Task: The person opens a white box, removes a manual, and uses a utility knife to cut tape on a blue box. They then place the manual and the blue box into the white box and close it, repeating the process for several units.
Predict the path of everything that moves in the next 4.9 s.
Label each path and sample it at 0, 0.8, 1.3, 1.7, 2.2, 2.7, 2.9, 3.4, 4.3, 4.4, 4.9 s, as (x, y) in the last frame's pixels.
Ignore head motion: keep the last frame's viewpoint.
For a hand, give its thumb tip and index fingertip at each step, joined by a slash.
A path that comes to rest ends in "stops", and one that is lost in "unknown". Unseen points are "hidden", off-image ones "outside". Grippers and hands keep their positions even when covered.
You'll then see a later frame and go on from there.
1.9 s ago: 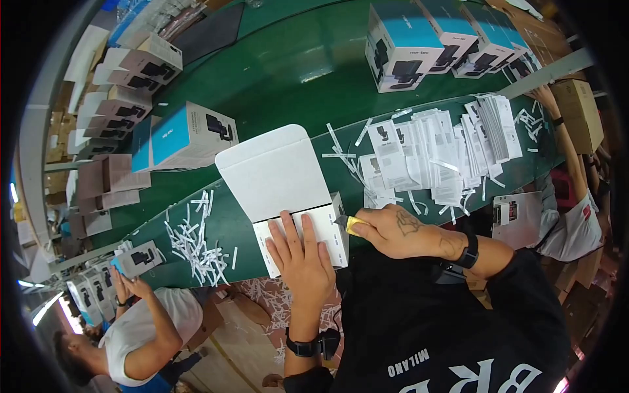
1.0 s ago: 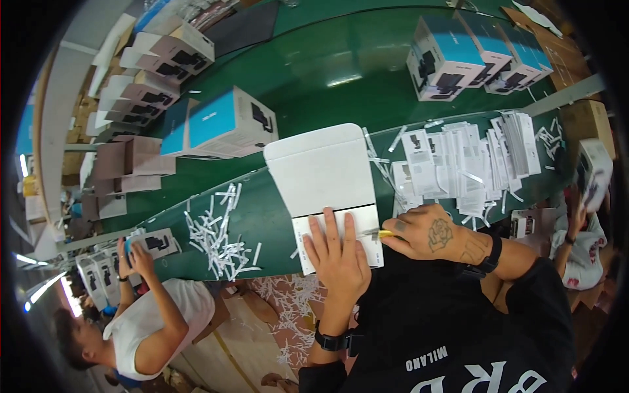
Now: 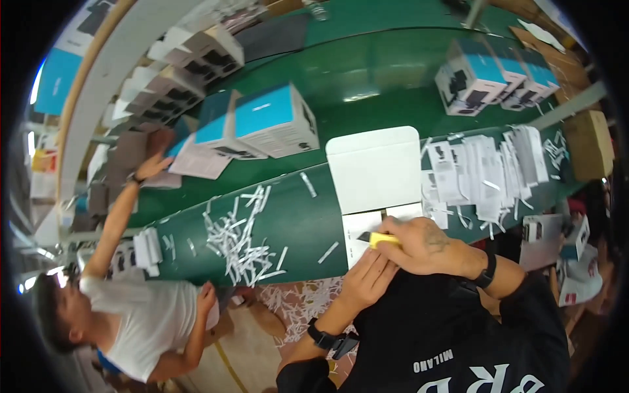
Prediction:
white product box with blue lid: (381, 224) (384, 223) (381, 222) (383, 220) (402, 241) (403, 248) (405, 254) (408, 250) (403, 238) (405, 234) (394, 228)
yellow utility knife: (379, 239) (367, 239) (369, 243) (442, 157) (450, 267) (452, 274) (452, 273) (440, 270) (446, 258) (458, 245) (465, 160)
left hand: (393, 270)/(392, 255) (384, 271)/(391, 263) (384, 273)/(388, 264) (398, 273)/(398, 255) (400, 265)/(421, 258) (401, 270)/(421, 263) (410, 276)/(430, 263) (407, 278)/(423, 264) (376, 284)/(369, 261) (373, 278)/(360, 248) (343, 262)/(324, 245)
right hand: (387, 243)/(386, 233) (371, 245)/(375, 232) (366, 251)/(365, 240) (438, 156)/(434, 146) (444, 273)/(453, 258) (445, 283)/(449, 275) (444, 283)/(442, 276) (426, 275)/(442, 266) (435, 263)/(444, 237) (435, 262)/(445, 234) (442, 165)/(440, 151)

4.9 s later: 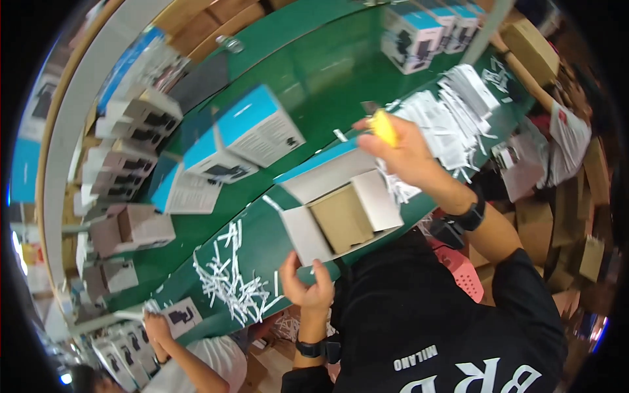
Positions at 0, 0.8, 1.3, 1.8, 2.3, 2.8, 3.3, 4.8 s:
yellow utility knife: (381, 126) (407, 147) (453, 139) (524, 178) (400, 263) (381, 288) (370, 246) (308, 197)
folded white paper manual: hidden (411, 139) (420, 146) (467, 145) (350, 262) (341, 281) (329, 251) (326, 237)
left hand: (313, 261)/(289, 253) (300, 267)/(275, 249) (299, 266)/(285, 245) (305, 262)/(299, 246) (303, 262)/(298, 250) stops
right hand: (359, 141)/(355, 128) (395, 163)/(410, 148) (449, 147)/(456, 146) (504, 184)/(507, 170) (398, 278)/(389, 262) (380, 294)/(375, 283) (368, 264)/(371, 253) (326, 220)/(332, 216)

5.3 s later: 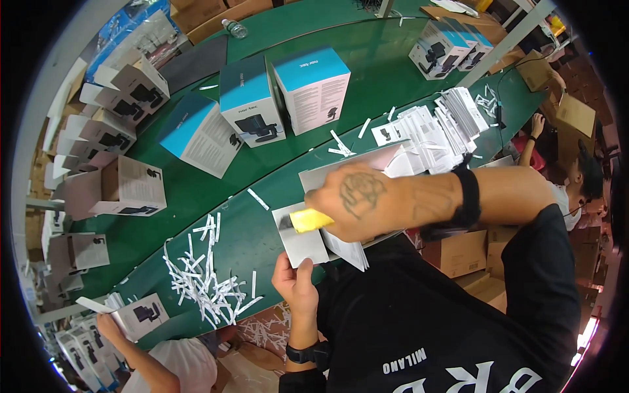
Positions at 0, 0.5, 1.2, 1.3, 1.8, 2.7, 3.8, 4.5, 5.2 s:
white product box with blue lid: (349, 211) (351, 209) (365, 196) (367, 197) (348, 200) (354, 209) (361, 203) (363, 205) (372, 197)
yellow utility knife: (308, 220) (458, 177) (402, 180) (405, 178) (405, 192) (404, 221) (399, 248) (389, 247) (405, 230)
left hand: (305, 262)/(301, 247) (316, 264)/(297, 249) (379, 237)/(363, 212) (385, 237)/(368, 210) (385, 238)/(369, 204) (342, 252)/(321, 230) (347, 249)/(322, 219) (368, 242)/(360, 202) (334, 247)/(357, 188)
right hand: (331, 222)/(332, 208) (439, 197)/(438, 169) (386, 202)/(389, 159) (389, 200)/(395, 155) (420, 135)/(413, 130) (398, 224)/(391, 203) (393, 232)/(388, 228) (377, 238)/(380, 227) (399, 219)/(389, 220)

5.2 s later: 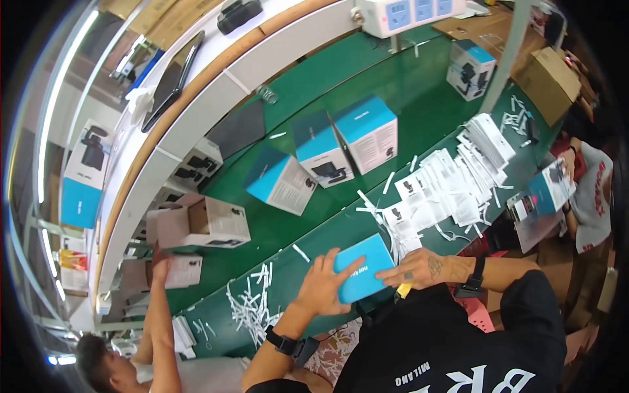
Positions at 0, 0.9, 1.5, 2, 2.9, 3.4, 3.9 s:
white product box with blue lid: (362, 270) (282, 148) stops
white product box with blue lid: (213, 222) (213, 222) (228, 232) (323, 268) (309, 269) stops
yellow utility knife: (404, 289) (378, 272) (426, 207) (449, 190) (287, 292) (437, 228) (379, 238)
folded white paper manual: hidden hidden (416, 201) (423, 177) (309, 328) (253, 295) hidden
left hand: (346, 300)/(361, 256) (233, 197)/(232, 199) (204, 258)/(211, 260) (278, 301)/(283, 299) (321, 319)/(300, 299) (270, 304)/(234, 283) (277, 305)/(255, 293)
right hand: (403, 278)/(387, 281) (379, 274)/(372, 263) (421, 214)/(432, 207) (439, 198)/(445, 196) (289, 314)/(294, 304) (423, 237)/(429, 241) (367, 251)/(368, 237)

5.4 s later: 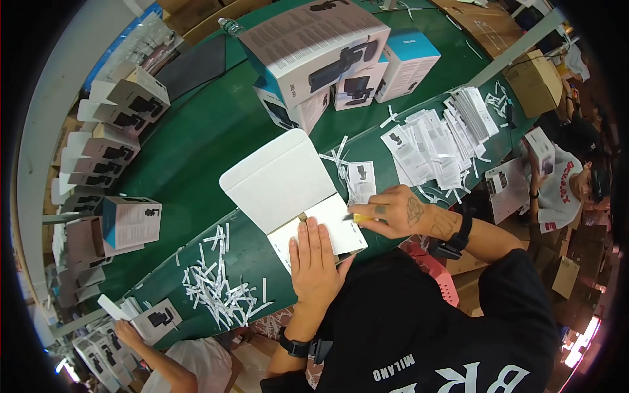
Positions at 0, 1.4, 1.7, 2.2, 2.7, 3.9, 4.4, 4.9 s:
white product box with blue lid: (313, 228) (308, 233) (310, 231) (310, 242) (314, 253) (370, 228) (382, 199) (373, 193)
yellow utility knife: (358, 217) (286, 261) (282, 267) (338, 163) (375, 256) (433, 162) (400, 122) (399, 119)
left hand: (350, 253)/(319, 224) (339, 264)/(335, 259) (340, 265)/(336, 261) (345, 267)/(339, 255) (333, 271)/(339, 252) (420, 241)/(406, 208) (405, 230)/(378, 191) (396, 213)/(375, 186)
right hand: (366, 225)/(352, 210) (291, 259)/(285, 244) (288, 267)/(283, 255) (331, 172)/(322, 169) (365, 274)/(359, 250) (412, 193)/(414, 176) (394, 157)/(398, 139) (388, 145)/(395, 131)

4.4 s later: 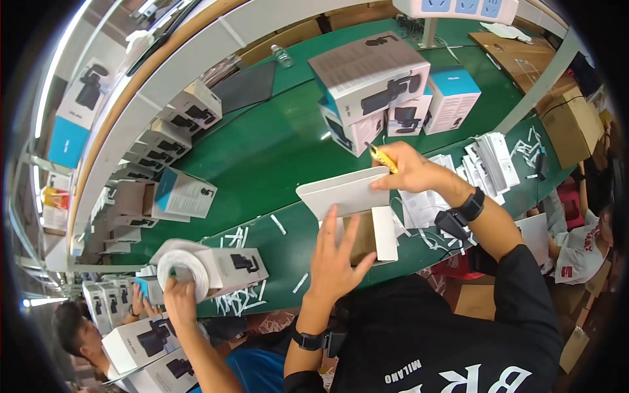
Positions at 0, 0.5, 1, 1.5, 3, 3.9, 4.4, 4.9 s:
white product box with blue lid: (356, 224) (355, 219) (358, 236) (368, 230) (373, 227) (378, 227) (378, 228) (370, 229)
yellow utility knife: (383, 159) (385, 157) (403, 252) (426, 249) (445, 210) (430, 230) (423, 251) (412, 264)
left hand: (376, 257)/(353, 216) (379, 242)/(361, 214) (377, 257)/(376, 237) (373, 251)/(376, 232) (383, 248)/(381, 232) (371, 264)/(376, 238) (378, 268)/(380, 238) (386, 258)/(382, 215)
right hand: (372, 189)/(380, 174) (371, 179)/(380, 167) (392, 244)/(395, 243) (417, 252)/(422, 244) (429, 214)/(435, 192) (421, 236)/(416, 221) (419, 245)/(413, 236) (408, 252)/(402, 249)

